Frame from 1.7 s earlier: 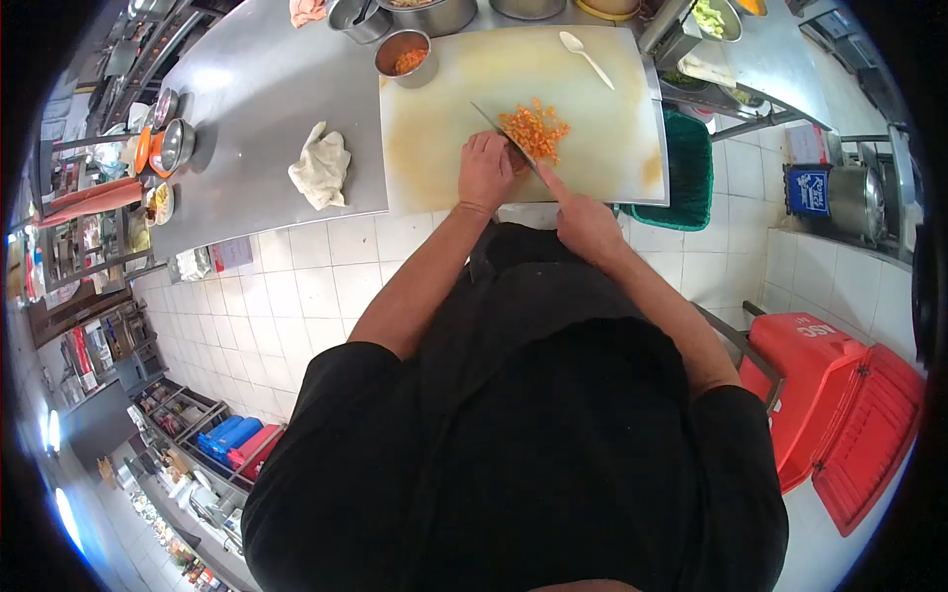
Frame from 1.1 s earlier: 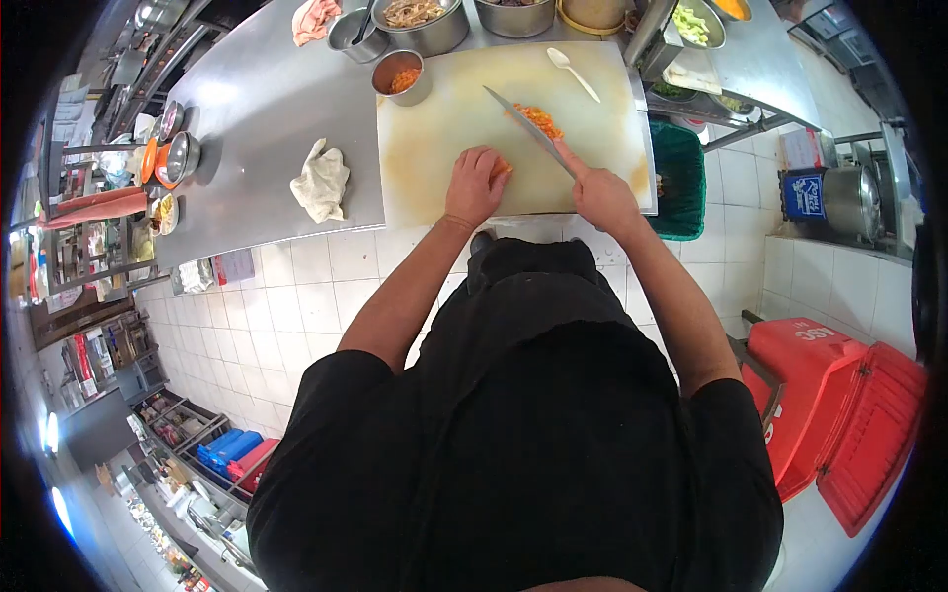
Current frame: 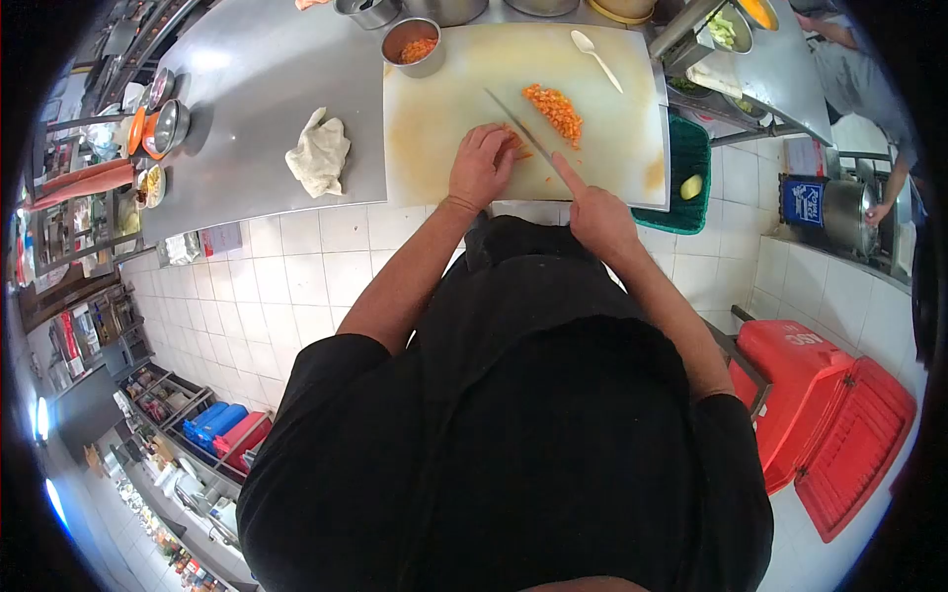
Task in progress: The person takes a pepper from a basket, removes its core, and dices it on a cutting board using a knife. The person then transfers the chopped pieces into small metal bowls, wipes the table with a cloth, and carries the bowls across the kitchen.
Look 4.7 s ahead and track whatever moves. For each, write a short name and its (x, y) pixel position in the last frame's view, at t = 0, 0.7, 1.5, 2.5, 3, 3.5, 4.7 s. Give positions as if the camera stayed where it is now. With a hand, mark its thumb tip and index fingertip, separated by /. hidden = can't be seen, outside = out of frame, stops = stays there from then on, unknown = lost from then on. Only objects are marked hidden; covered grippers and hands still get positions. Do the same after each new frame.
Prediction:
large kitchen knife with black handle: (536, 145) (533, 157) (514, 142) (511, 156) (502, 152) (499, 158) (471, 158)
left hand: (511, 153)/(506, 135) (509, 149)/(506, 143) (506, 148)/(502, 139) (495, 154)/(493, 148) (488, 156)/(488, 150) (478, 161)/(478, 155) (386, 160)/(379, 149)
right hand: (578, 203)/(561, 152) (589, 224)/(559, 169) (561, 198)/(538, 152) (563, 216)/(537, 170) (553, 207)/(524, 161) (551, 217)/(523, 169) (525, 210)/(497, 168)

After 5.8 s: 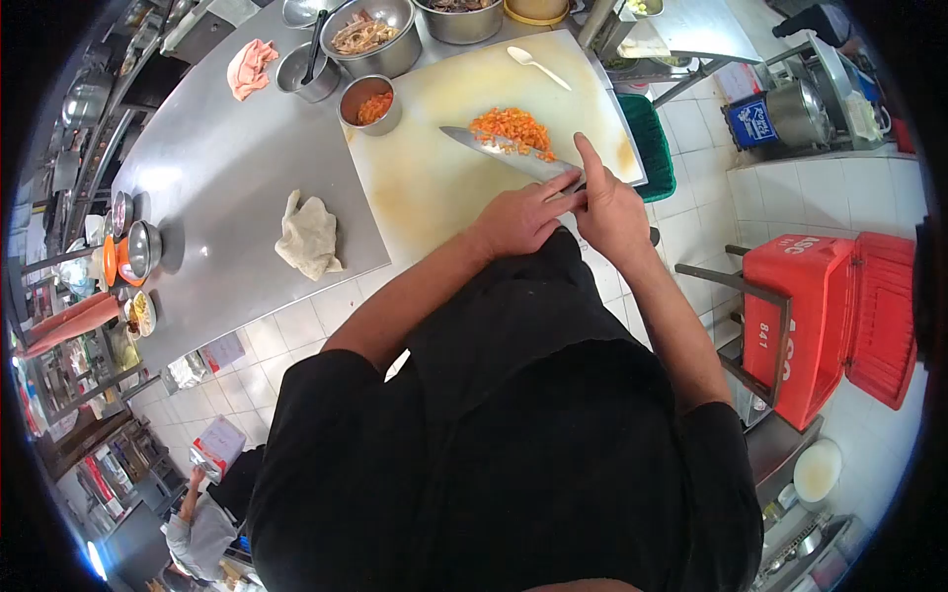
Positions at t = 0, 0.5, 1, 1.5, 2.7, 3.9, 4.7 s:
large kitchen knife with black handle: (515, 158) (602, 192) (560, 146) (566, 137) (523, 178) (548, 173) (522, 147)
diced orange pepper: (512, 130) (510, 132) (510, 132) (510, 132) (509, 133) (402, 71) (404, 114)
small metal bowl of orange pepper: (370, 105) (370, 105) (370, 105) (369, 105) (392, 104) stops
left hand: (551, 226)/(580, 193) (517, 186)/(531, 142) (441, 147)/(432, 126) (358, 115)/(352, 125) (525, 127)/(513, 112) (381, 52)/(395, 51) (421, 96)/(428, 93)
right hand: (585, 203)/(584, 137) (656, 241)/(656, 186) (602, 188)/(595, 165) (608, 178)/(596, 155) (526, 210)/(533, 179) (561, 191)/(558, 168) (565, 184)/(547, 157)

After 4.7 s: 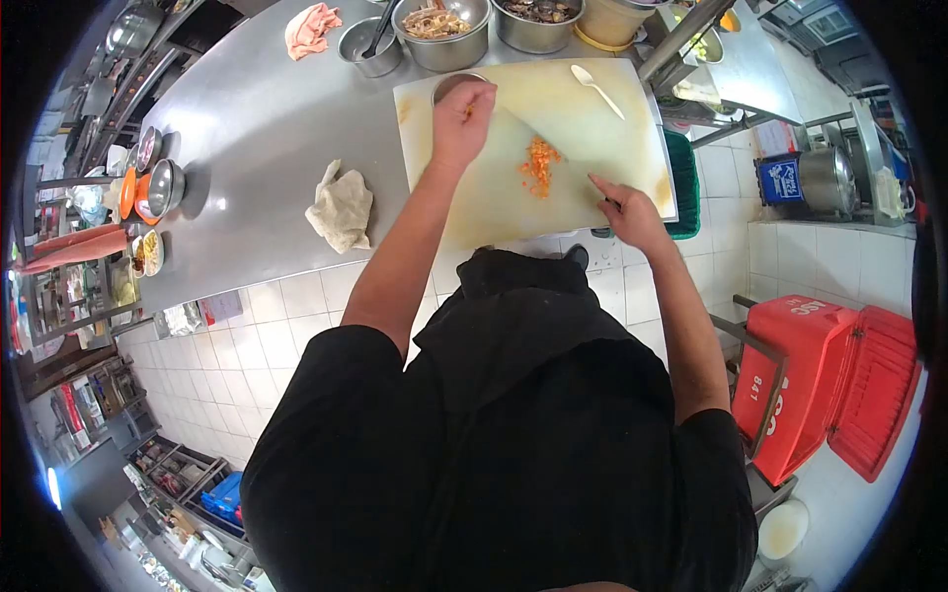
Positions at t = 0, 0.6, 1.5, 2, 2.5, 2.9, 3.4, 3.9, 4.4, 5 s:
large kitchen knife with black handle: (570, 164) (573, 202) (497, 145) (507, 109) (505, 119) (505, 126) (529, 141) (609, 146) (570, 127) (559, 216)
diced orange pepper: (468, 108) (461, 102) (461, 102) (461, 102) (461, 102) (461, 102) (461, 102) (464, 105) (424, 225) (512, 271)
small metal bowl of orange pepper: (458, 93) (458, 93) (458, 93) (458, 93) (458, 93) (458, 93) (458, 93) (463, 104) (426, 225) (514, 273)
left hand: (486, 94)/(493, 93) (545, 154)/(541, 141) (477, 70)/(479, 62) (467, 69)/(470, 64) (489, 121)/(487, 91) (492, 130)/(484, 91) (473, 126)/(463, 93) (437, 104)/(438, 115) (395, 243)/(397, 246) (493, 286)/(493, 289)
right hand: (604, 208)/(592, 179) (579, 243)/(585, 213) (491, 149)/(489, 116) (506, 127)/(514, 95) (506, 135)/(505, 102) (513, 152)/(513, 121) (545, 173)/(542, 138) (636, 174)/(632, 152) (606, 134)/(587, 119) (596, 208)/(575, 200)

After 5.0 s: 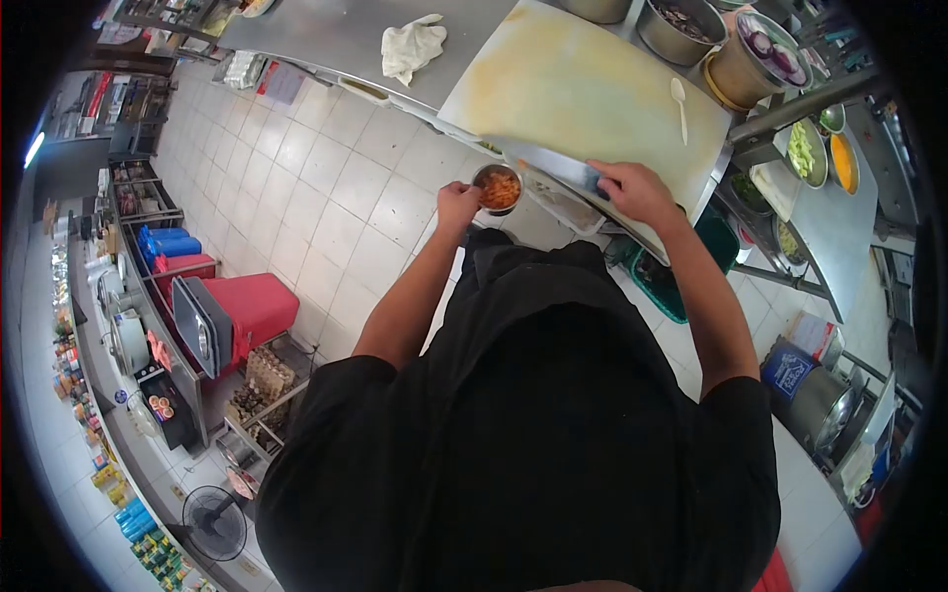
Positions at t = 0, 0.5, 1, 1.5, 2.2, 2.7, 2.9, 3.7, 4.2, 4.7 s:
large kitchen knife with black handle: (569, 172) (582, 180) (629, 160) (629, 160) hidden hidden hidden hidden hidden hidden
diced orange pepper: (499, 189) (468, 177) (437, 170) (369, 145) (291, 165) (242, 137) (224, 132) (193, 124) (194, 100) (208, 60)
small metal bowl of orange pepper: (498, 189) (465, 174) (434, 167) (359, 143) (281, 162) (236, 134) (218, 131) (190, 123) (193, 98) (207, 58)
white plastic spoon: (681, 107) (681, 107) (684, 107) (391, 118) (316, 161) (255, 139) (233, 135) (199, 126) (197, 101) (212, 59)
white cloth: (412, 47) (412, 47) (412, 47) (412, 47) (390, 41) (281, 31) (251, 35) (199, 44) (214, 10) (212, 26)
left hand: (475, 190)/(474, 195) (445, 181)/(449, 186) (416, 182)/(419, 187) (371, 163)/(373, 167) (298, 182)/(302, 184) (241, 157)/(244, 158) (223, 151)/(224, 152) (190, 136)/(191, 137) (187, 109)/(187, 110) (201, 65)/(201, 66)
right hand: (603, 183)/(590, 164) (623, 199)/(606, 184) (690, 130)/(696, 125) (413, 108)/(417, 109) (385, 59)/(401, 30) (290, 54)/(290, 32) (261, 54)/(260, 35) (219, 50)/(215, 39) (235, 11)/outside (227, 45)/(229, 30)

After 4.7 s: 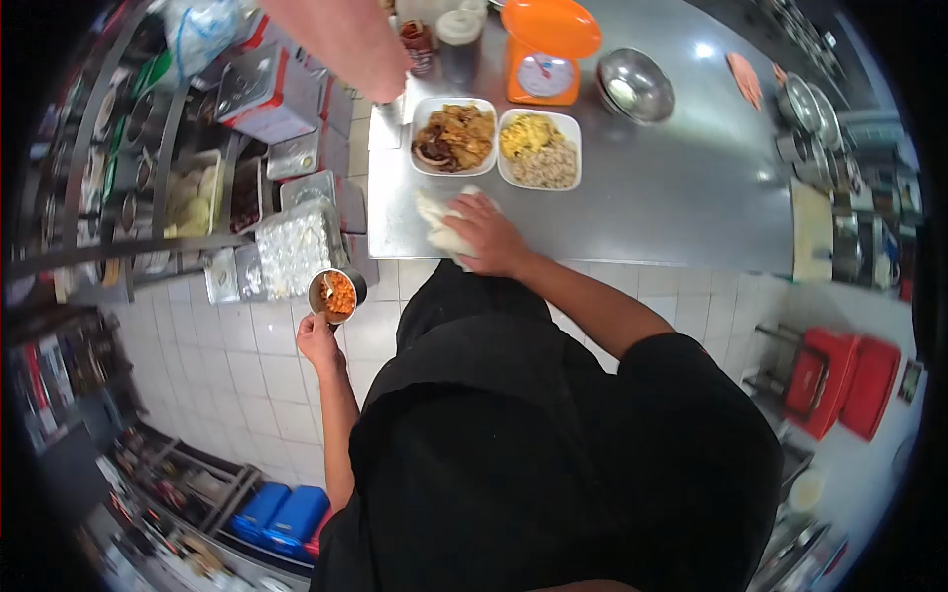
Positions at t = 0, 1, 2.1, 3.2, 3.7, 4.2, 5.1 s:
diced orange pepper: (338, 296) (326, 271) (115, 161) (115, 180) (115, 180) (115, 180) hidden
small metal bowl of orange pepper: (336, 293) (322, 269) (118, 154) (138, 167) stops
white plastic spoon: (327, 289) (318, 261) (114, 146) (116, 171) (116, 171) (116, 171) hidden
white cloth: (447, 223) (702, 212) stops
metal pot of carrot strips: hidden hidden (78, 145) (79, 147) (87, 136) (212, 143) (240, 171)
left hand: (321, 313)/(322, 315) (305, 292)/(308, 302) (259, 364)/(268, 371) (257, 354)/(265, 358) (269, 351)/(276, 356) (169, 254)/(176, 254) (148, 184)/(151, 185)
right hand: (460, 256)/(448, 220) (361, 271)/(336, 244) (123, 163)/(124, 155) (70, 164)/(68, 152) (81, 163)/(76, 158) (207, 171)/(203, 163) (241, 190)/(233, 178)

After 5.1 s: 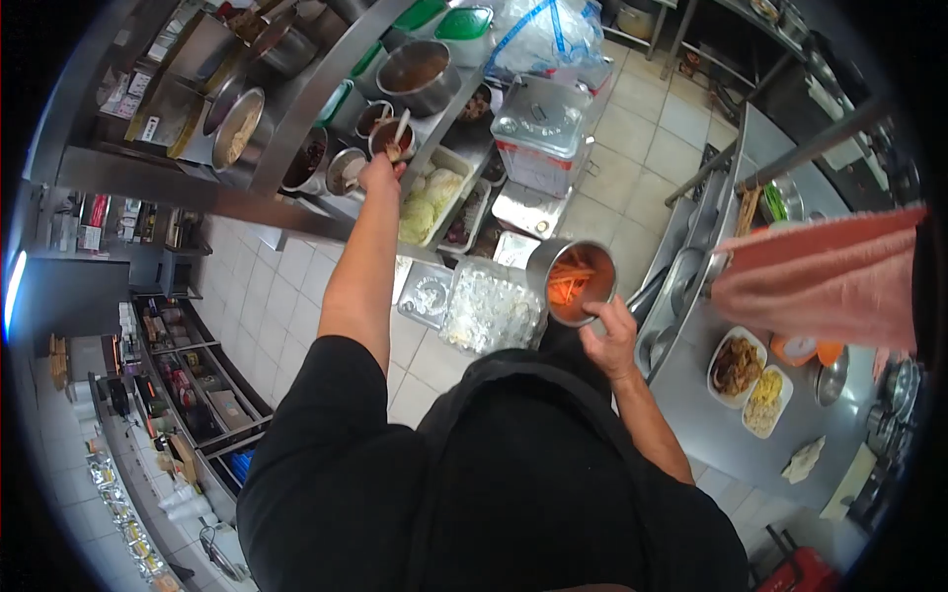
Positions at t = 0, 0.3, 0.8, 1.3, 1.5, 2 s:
metal pot of carrot strips: (575, 280) (603, 323) (628, 443) (675, 537) (681, 566) (706, 578)
small metal bowl of red chili with spoon: (391, 142) (402, 145) (517, 309) (685, 458) (734, 492) (806, 492)
left hand: (386, 153)/(386, 154) (393, 157)/(393, 156) (495, 311)/(492, 313) (669, 449)/(665, 450) (723, 485)/(722, 484) (805, 486)/(804, 483)
right hand: (585, 320)/(589, 306) (599, 369)/(604, 361) (602, 478)/(613, 479) (649, 557)/(658, 560) (658, 579)/(664, 583) (693, 586)/(695, 589)

